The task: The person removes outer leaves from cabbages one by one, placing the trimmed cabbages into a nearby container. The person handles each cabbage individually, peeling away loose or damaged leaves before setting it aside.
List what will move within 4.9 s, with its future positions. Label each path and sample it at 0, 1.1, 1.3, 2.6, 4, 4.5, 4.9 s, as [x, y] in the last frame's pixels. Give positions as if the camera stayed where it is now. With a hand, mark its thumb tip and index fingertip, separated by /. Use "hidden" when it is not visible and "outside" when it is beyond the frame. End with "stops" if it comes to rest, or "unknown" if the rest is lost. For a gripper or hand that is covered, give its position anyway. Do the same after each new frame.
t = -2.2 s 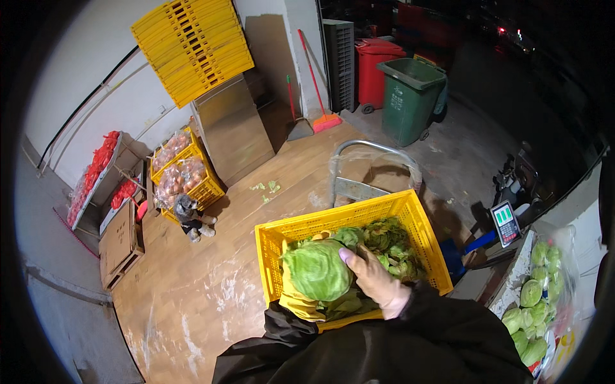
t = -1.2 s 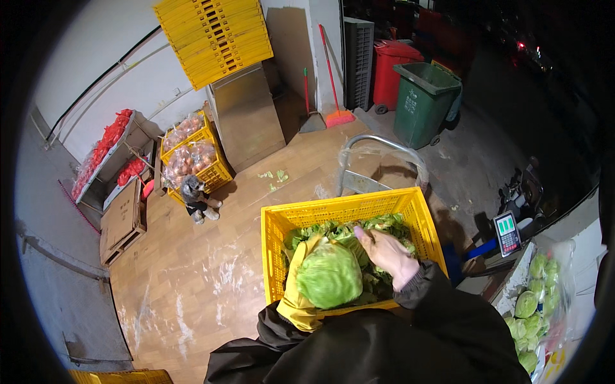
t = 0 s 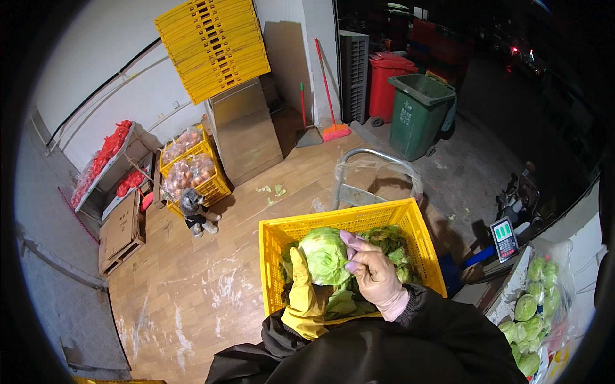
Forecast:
small green cabbage: [325, 256] [322, 276] [327, 271] [322, 285] [329, 279] [333, 291] [295, 276]
left hand: [290, 251]/[323, 240] [293, 249]/[325, 243] [283, 255]/[316, 244] [300, 281]/[324, 260] [340, 291]/[317, 256] [347, 313]/[318, 266] [253, 276]/[289, 254]
right hand: [348, 262]/[355, 257] [348, 250]/[347, 250] [354, 241]/[354, 247] [335, 271]/[335, 262] [340, 282]/[339, 258] [349, 279]/[349, 273] [398, 252]/[388, 254]

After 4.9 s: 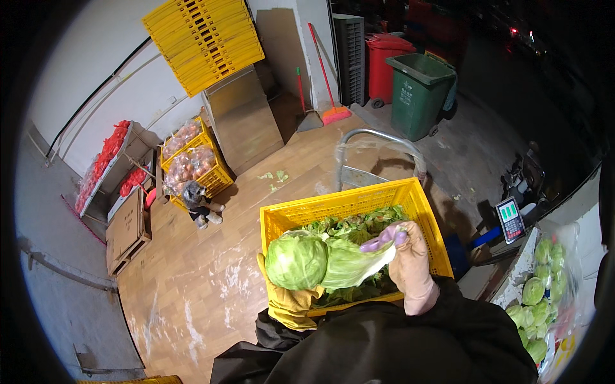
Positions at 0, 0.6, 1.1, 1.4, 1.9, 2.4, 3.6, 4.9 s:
small green cabbage: [296, 261] [335, 253] [397, 257] [427, 280] [540, 322] hidden hidden hidden
large leafy cabbage: [410, 263] [410, 263] [410, 263] [410, 263] [410, 263] [410, 263] [397, 282] [306, 238]
left hand: [254, 263]/[289, 239] [308, 242]/[325, 232] [353, 239]/[350, 234] [437, 263]/[429, 265] [416, 269]/[414, 267] [385, 280]/[388, 247] [392, 280]/[393, 285] [263, 243]/[291, 221]
right hand: [401, 234]/[390, 235] [346, 289]/[351, 224] [427, 246]/[393, 238] [445, 273]/[427, 260] [538, 318]/[550, 322] [532, 296]/[536, 287] [399, 257]/[413, 256] [387, 206]/[359, 205]

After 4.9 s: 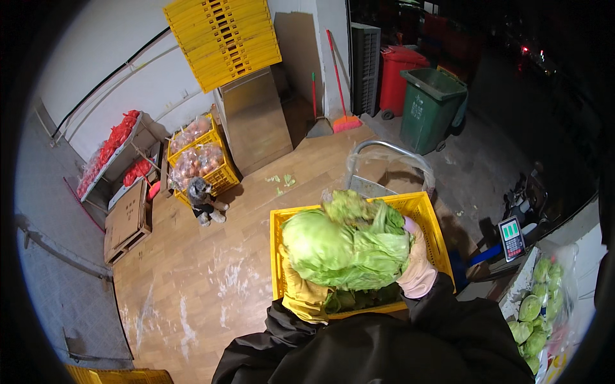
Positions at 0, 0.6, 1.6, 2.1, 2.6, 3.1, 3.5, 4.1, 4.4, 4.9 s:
large leafy cabbage: [322, 246] [320, 251] [344, 273] [325, 276] [347, 259] [322, 265] [305, 263] [321, 262] [333, 271] [347, 287]
left hand: [281, 248]/[308, 228] [293, 245]/[320, 231] [321, 267]/[327, 257] [301, 256]/[329, 248] [306, 237]/[331, 235] [297, 257]/[311, 236] [264, 252]/[301, 234] [289, 245]/[319, 238] [300, 244]/[332, 243] [319, 259]/[346, 260]
right hand: [404, 221]/[377, 218] [335, 269]/[348, 230] [362, 231]/[356, 232] [367, 233]/[347, 240] [375, 239]/[349, 242] [371, 247]/[373, 236] [351, 260]/[352, 239] [355, 265]/[347, 236] [351, 280]/[345, 246] [364, 279]/[360, 271]

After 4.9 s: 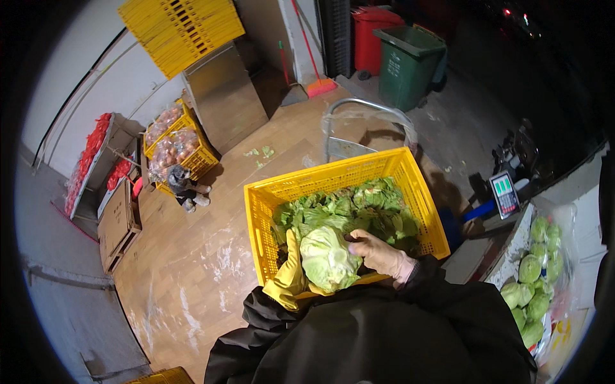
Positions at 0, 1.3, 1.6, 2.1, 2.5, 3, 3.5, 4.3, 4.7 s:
large leafy cabbage: [330, 258] [315, 240] [314, 241] [307, 242] [301, 241] [296, 230] [321, 251] [307, 244] [306, 248]
left hand: [295, 231]/[326, 229] [289, 240]/[295, 221] [281, 235]/[300, 218] [282, 241]/[294, 221] [266, 242]/[289, 220] [260, 239]/[279, 218] [291, 242]/[303, 227] [271, 234]/[290, 219] [265, 240]/[289, 223]
right hand: [348, 247]/[344, 239] [339, 232]/[334, 206] [350, 218]/[340, 207] [341, 241]/[347, 232] [345, 226]/[338, 216] [333, 232]/[325, 219] [341, 216]/[337, 218] [347, 224]/[349, 222] [327, 243]/[327, 225]

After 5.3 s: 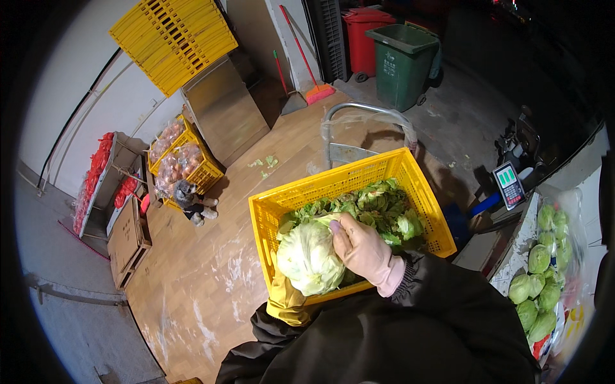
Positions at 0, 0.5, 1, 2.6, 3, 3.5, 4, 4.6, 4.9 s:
large leafy cabbage: [311, 257] [314, 257] [310, 247] [316, 253] [331, 258] [318, 248] [313, 242] [303, 238] [304, 235]
left hand: [274, 244]/[297, 229] [302, 262]/[290, 235] [276, 244]/[302, 223] [274, 239]/[303, 223] [304, 241]/[322, 233] [275, 237]/[306, 220] [274, 238]/[296, 216] [267, 244]/[287, 221] [265, 241]/[288, 216]
right hand: [329, 232]/[330, 223] [324, 238]/[334, 228] [348, 228]/[350, 217] [350, 222]/[336, 212] [345, 225]/[341, 216] [348, 222]/[337, 215] [349, 230]/[346, 216] [354, 237]/[356, 231] [341, 234]/[340, 219]

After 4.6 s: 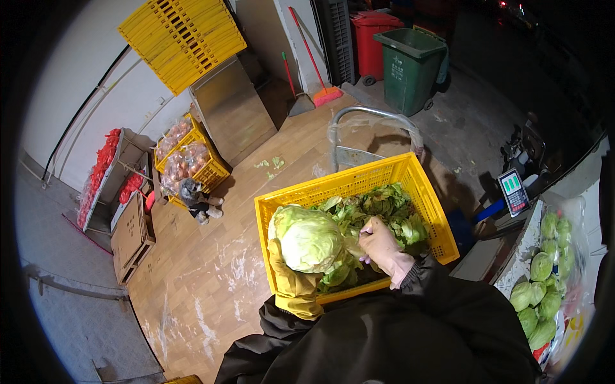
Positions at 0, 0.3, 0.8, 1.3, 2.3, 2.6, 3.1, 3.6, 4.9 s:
large leafy cabbage: [307, 239] [309, 237] [312, 237] [309, 228] [312, 247] [310, 254] [313, 253] [315, 257] [331, 265]
left hand: [272, 244]/[292, 222] [270, 241]/[294, 217] [279, 241]/[295, 218] [277, 234]/[295, 214] [270, 243]/[297, 223] [276, 243]/[301, 225] [283, 244]/[309, 227] [283, 241]/[305, 229] [304, 239]/[332, 235]
right hand: [358, 240]/[360, 234] [345, 237]/[344, 221] [341, 253]/[337, 219] [348, 251]/[352, 248] [329, 269]/[329, 208] [335, 262]/[316, 229] [345, 244]/[325, 232] [356, 200]/[350, 190] [340, 240]/[323, 219]

